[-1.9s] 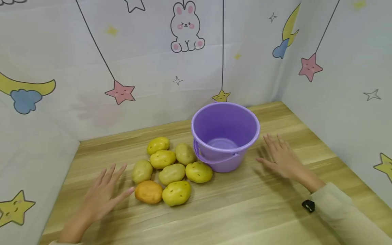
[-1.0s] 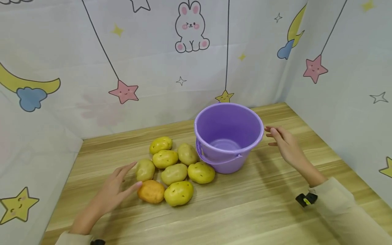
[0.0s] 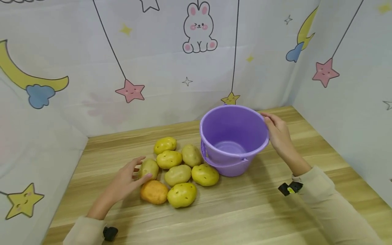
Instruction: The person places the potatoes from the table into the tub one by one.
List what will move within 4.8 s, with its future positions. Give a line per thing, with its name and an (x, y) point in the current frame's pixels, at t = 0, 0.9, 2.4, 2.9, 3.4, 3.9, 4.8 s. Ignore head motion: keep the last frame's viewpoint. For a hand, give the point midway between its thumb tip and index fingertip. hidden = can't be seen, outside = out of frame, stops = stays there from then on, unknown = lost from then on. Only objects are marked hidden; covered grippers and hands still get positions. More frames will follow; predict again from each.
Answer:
pale tan potato: (149, 170) (148, 170) (146, 164) (150, 156) (158, 146) (168, 137) (192, 126)
left hand: (147, 164) (148, 165) (147, 159) (151, 152) (159, 143) (170, 133) (194, 124)

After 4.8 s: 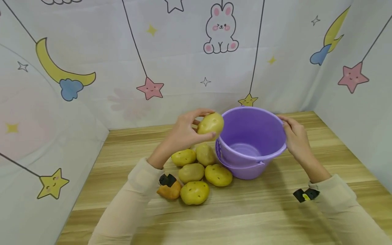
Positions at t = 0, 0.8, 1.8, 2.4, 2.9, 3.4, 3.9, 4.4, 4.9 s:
pale tan potato: (211, 126) (229, 125) (241, 151) stops
left hand: (212, 124) (230, 124) (235, 128) (227, 128) (222, 129) (215, 131) (208, 133) (201, 136) (194, 141)

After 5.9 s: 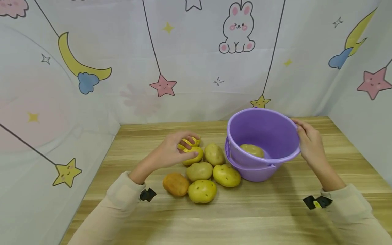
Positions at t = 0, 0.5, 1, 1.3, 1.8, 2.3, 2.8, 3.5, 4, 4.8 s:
orange potato: (176, 184) (176, 184) (176, 184) (176, 184) (176, 184) (176, 184) (176, 184) (172, 181) (170, 177) (173, 166)
left hand: (196, 146) (188, 153) (183, 161) (181, 165) (178, 170) (177, 176) (177, 182) (173, 180) (172, 176) (173, 165)

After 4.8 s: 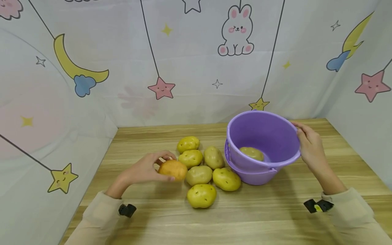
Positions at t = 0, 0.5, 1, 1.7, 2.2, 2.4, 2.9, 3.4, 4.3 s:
orange potato: (173, 171) (180, 163) (184, 159) (189, 149) (199, 143) (202, 140) (215, 133) (229, 133) (246, 136)
left hand: (173, 169) (178, 161) (182, 156) (187, 148) (197, 141) (200, 139) (212, 133) (227, 133) (244, 136)

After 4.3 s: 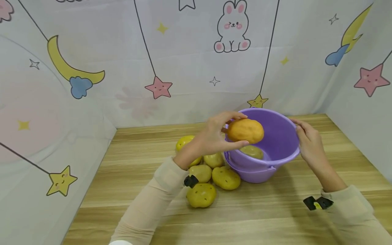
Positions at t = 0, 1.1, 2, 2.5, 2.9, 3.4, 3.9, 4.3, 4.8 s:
orange potato: (246, 131) (263, 158) stops
left hand: (243, 131) (235, 131) (215, 139) (210, 152) (208, 163) (208, 177) (206, 190) (207, 193) (204, 195)

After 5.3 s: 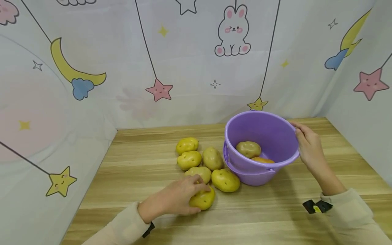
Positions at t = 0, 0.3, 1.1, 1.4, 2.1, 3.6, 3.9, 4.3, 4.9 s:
yellow spotted potato: (201, 197) (201, 198) (202, 198) (202, 198) (201, 194) (207, 157) (214, 154) (224, 145) (242, 136)
left hand: (202, 198) (202, 199) (204, 199) (204, 199) (203, 193) (207, 156) (214, 152) (225, 145) (242, 136)

